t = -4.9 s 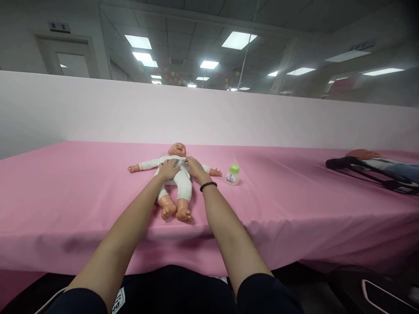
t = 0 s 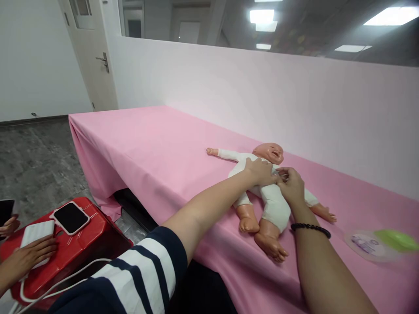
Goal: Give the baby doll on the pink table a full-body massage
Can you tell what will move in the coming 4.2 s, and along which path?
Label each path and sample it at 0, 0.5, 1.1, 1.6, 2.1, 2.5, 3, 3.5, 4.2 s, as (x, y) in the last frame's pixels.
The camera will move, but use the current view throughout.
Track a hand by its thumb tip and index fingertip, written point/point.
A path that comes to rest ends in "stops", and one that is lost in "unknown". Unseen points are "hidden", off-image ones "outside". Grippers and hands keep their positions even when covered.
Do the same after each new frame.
left hand: (281, 175)/(271, 169) (275, 172)/(268, 168) stops

